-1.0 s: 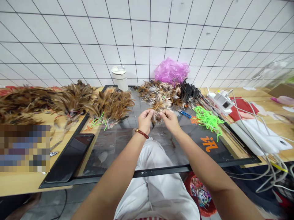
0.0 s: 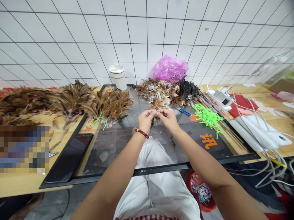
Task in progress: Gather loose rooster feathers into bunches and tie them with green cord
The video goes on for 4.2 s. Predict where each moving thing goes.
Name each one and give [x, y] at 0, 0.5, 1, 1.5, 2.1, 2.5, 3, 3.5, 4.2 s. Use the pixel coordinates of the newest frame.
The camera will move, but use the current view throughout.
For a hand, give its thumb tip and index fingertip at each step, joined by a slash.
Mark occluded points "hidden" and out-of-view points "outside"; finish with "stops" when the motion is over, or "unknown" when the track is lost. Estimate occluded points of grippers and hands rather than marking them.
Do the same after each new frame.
left hand: [157, 111]/[155, 111] [159, 112]/[158, 112] [159, 112]/[158, 115] [150, 107]/[149, 110] [152, 108]/[151, 109] [152, 109]/[151, 110] [157, 112]/[156, 114] [152, 109]/[151, 111] [158, 112]/[156, 115]
right hand: [156, 113]/[156, 114] [158, 111]/[158, 112] [161, 114]/[154, 111] [163, 116]/[164, 117] [160, 113]/[160, 115] [163, 111]/[163, 107] [162, 109]/[163, 109] [154, 117]/[154, 117] [158, 112]/[159, 115]

